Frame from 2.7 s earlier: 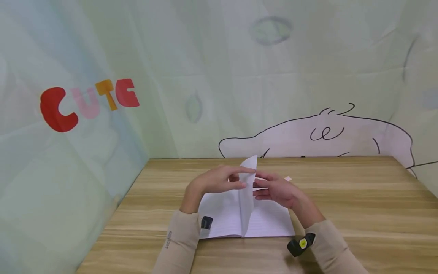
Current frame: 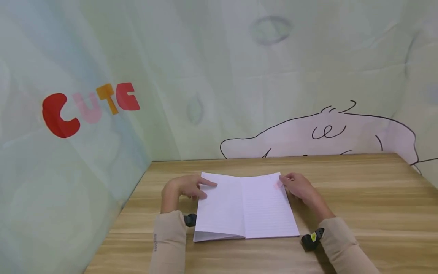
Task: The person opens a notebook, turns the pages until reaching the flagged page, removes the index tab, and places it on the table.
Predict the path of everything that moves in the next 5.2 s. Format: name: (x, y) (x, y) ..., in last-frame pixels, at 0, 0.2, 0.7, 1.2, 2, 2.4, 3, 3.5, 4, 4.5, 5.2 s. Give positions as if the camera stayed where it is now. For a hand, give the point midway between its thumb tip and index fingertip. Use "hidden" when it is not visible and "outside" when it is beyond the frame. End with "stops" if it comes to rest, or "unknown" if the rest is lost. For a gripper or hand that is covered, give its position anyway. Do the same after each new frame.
pink index tab: (282, 183) (282, 183) (282, 183) (283, 187) (286, 188) (290, 187) (291, 186) (293, 189) (304, 185) (306, 186) (309, 186)
left hand: (204, 191) (203, 190) (200, 196) (205, 200) (243, 200) (246, 207) stops
right hand: (273, 179) (274, 182) (270, 184) (267, 187) (266, 188) (266, 187) (267, 186) (270, 186) (277, 186) (283, 190) (290, 190)

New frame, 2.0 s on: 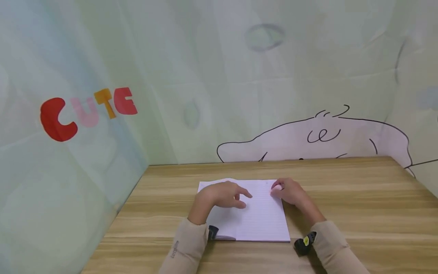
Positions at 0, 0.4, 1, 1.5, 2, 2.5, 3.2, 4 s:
pink index tab: (276, 189) (279, 188) (279, 187) (280, 190) (288, 188) (293, 189) (297, 190) (303, 187)
left hand: (239, 202) (242, 210) stops
right hand: (262, 191) (262, 190) (263, 189) (266, 188) (273, 189) (279, 193) (286, 193) (290, 191)

